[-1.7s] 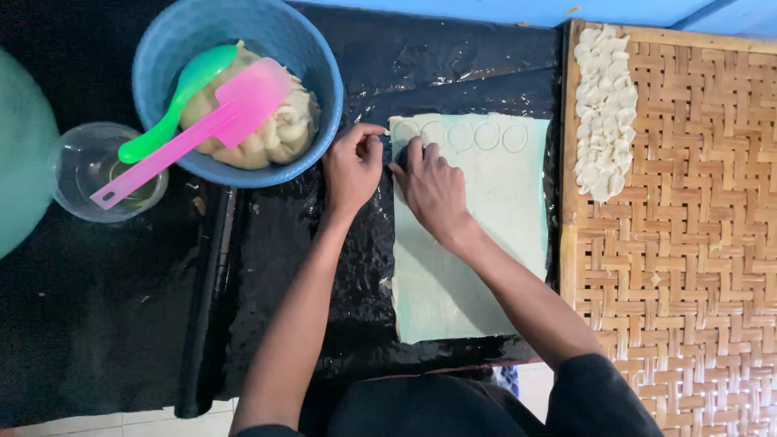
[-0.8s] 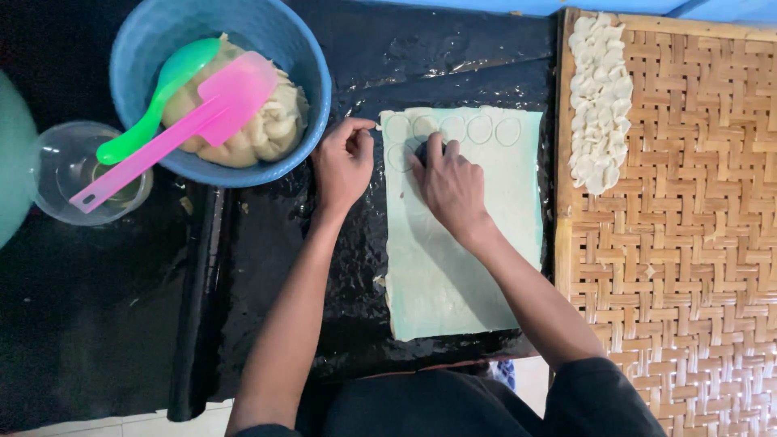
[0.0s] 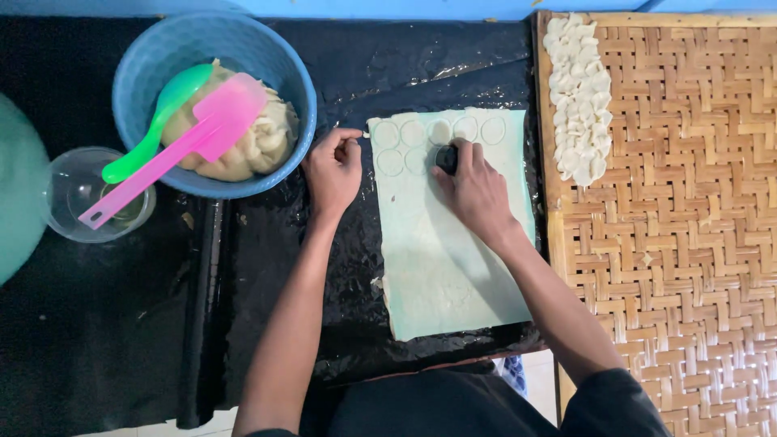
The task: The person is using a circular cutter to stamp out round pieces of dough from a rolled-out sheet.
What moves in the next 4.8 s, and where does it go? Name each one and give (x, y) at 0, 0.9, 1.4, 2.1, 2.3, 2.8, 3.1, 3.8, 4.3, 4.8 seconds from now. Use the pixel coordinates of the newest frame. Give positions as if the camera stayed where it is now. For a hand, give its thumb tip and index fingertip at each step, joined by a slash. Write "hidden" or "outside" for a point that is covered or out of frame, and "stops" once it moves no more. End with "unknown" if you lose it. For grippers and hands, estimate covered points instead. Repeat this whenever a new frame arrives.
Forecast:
small black round cutter: (448, 158) (449, 150) (468, 155) (485, 150) (506, 159) (491, 156) (491, 155) (385, 193) (382, 190) (414, 194)
right hand: (434, 170)/(457, 144) (437, 158)/(459, 144) (453, 165)/(481, 147) (473, 152)/(496, 140) (490, 166)/(519, 147) (472, 158)/(505, 154) (473, 159)/(507, 151) (374, 210)/(392, 181) (365, 201)/(391, 184) (401, 203)/(424, 180)

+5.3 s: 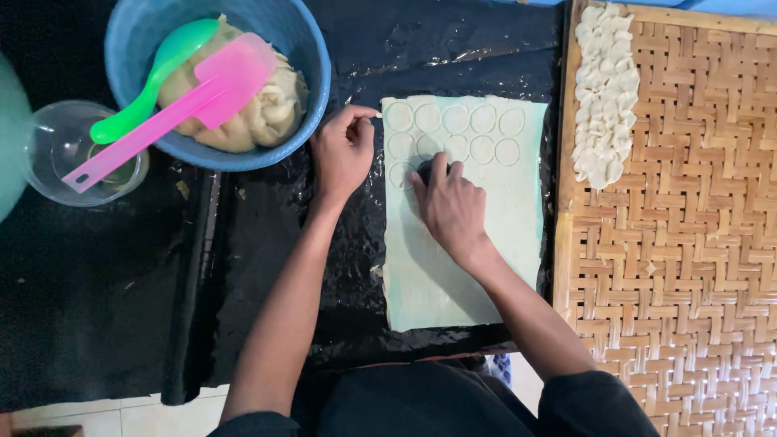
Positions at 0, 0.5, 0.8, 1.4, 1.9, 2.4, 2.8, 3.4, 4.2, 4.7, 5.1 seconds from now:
small black round cutter: (429, 172) (450, 171) (467, 178) (458, 174) (491, 175) (485, 176) (519, 171) (517, 176) (413, 210) (395, 205) (417, 201)
right hand: (413, 180)/(440, 166) (437, 182)/(458, 160) (453, 189)/(476, 162) (439, 182)/(467, 167) (478, 183)/(505, 160) (468, 176)/(500, 169) (499, 176)/(527, 163) (498, 175)/(530, 170) (400, 224)/(422, 195) (377, 218)/(404, 196) (402, 210)/(430, 186)

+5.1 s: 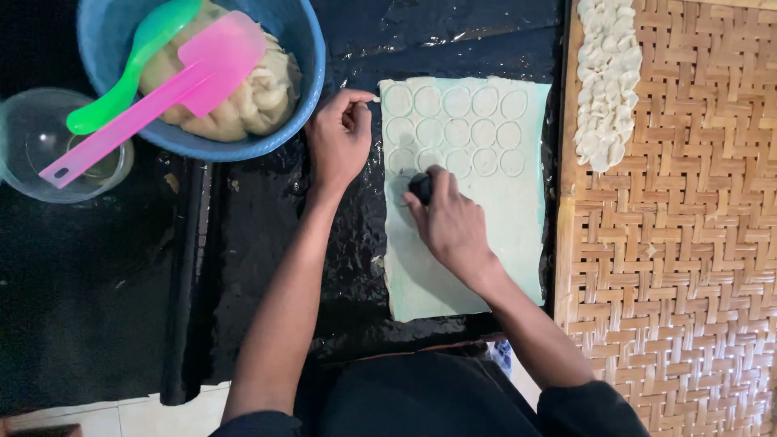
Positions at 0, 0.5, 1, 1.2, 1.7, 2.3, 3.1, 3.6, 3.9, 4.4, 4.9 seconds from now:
small black round cutter: (421, 187) (429, 192) (429, 189) (432, 190) (459, 196) (456, 193) (489, 191) (510, 191) (578, 278) (563, 306) (579, 220)
rolled dough sheet on pale green plastic: (464, 197) (464, 197) (464, 197) (464, 197) (464, 197) (464, 197) (464, 197) (464, 197) (464, 197) (462, 205) (472, 157)
left hand: (362, 105)/(369, 101) (365, 104)/(372, 101) (364, 104)/(372, 101) (364, 103)/(372, 102) (364, 106)/(372, 105) (363, 105)/(373, 104) (365, 105)/(374, 104) (372, 134)/(368, 110) (445, 341)/(444, 268) (433, 328)/(426, 263) (434, 276)/(400, 215)
right hand: (406, 196)/(434, 172) (413, 200)/(442, 186) (414, 198)/(442, 180) (418, 198)/(444, 182) (445, 207)/(469, 183) (441, 199)/(469, 187) (470, 193)/(506, 181) (498, 196)/(520, 180) (566, 270)/(585, 271) (557, 299)/(558, 300) (565, 215)/(588, 212)

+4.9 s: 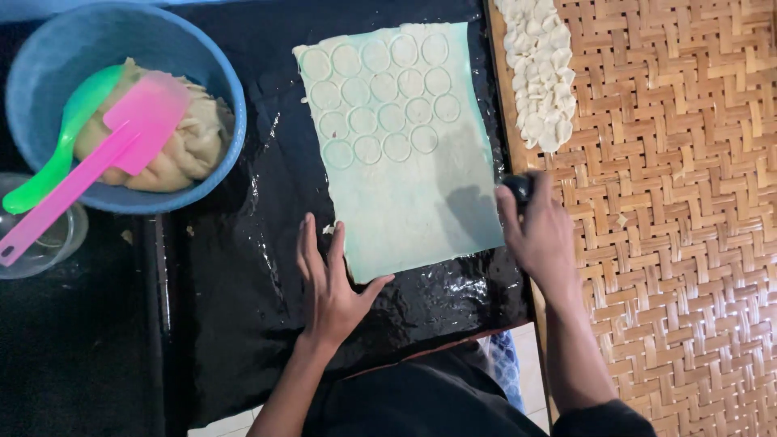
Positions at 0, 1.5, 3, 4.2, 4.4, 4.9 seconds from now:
small black round cutter: (517, 189) (494, 125) (385, 166) (376, 169) (376, 169) (406, 163)
right hand: (501, 188)/(526, 179) (477, 120)/(496, 120) (372, 178)/(395, 148) (366, 185)/(375, 157) (367, 185)/(378, 159) (396, 173)/(411, 145)

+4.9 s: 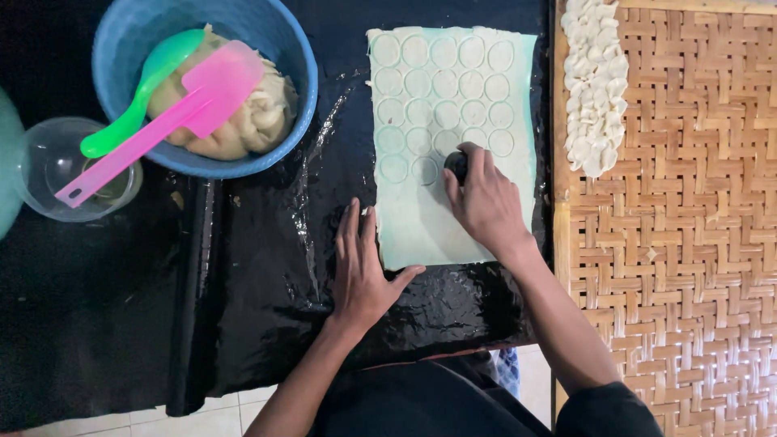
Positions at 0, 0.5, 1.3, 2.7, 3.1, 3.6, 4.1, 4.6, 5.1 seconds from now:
small black round cutter: (456, 165) (452, 169) (454, 166) (480, 167) (513, 171) (510, 169) (508, 171) (402, 193) (391, 189)
right hand: (445, 173)/(465, 148) (438, 176)/(463, 165) (438, 175)/(464, 161) (464, 174)/(489, 159) (498, 180)/(527, 158) (494, 172)/(520, 163) (492, 169)/(520, 166) (390, 210)/(411, 179) (374, 200)/(402, 184)

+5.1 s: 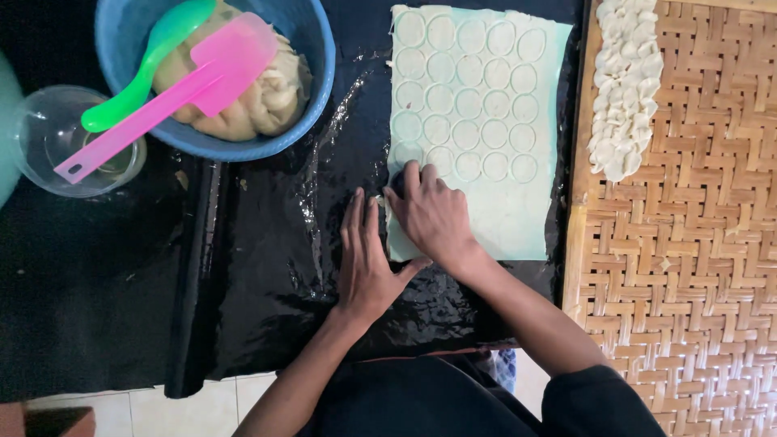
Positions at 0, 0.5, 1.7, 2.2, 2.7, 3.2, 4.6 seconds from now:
small black round cutter: (404, 183) (404, 186) (429, 188) (469, 185) (459, 195) (457, 191) (486, 195)
right hand: (386, 194)/(416, 179) (388, 197)/(414, 174) (415, 197)/(442, 180) (455, 192)/(482, 171) (448, 208)/(467, 179) (442, 201)/(469, 181) (470, 203)/(497, 189)

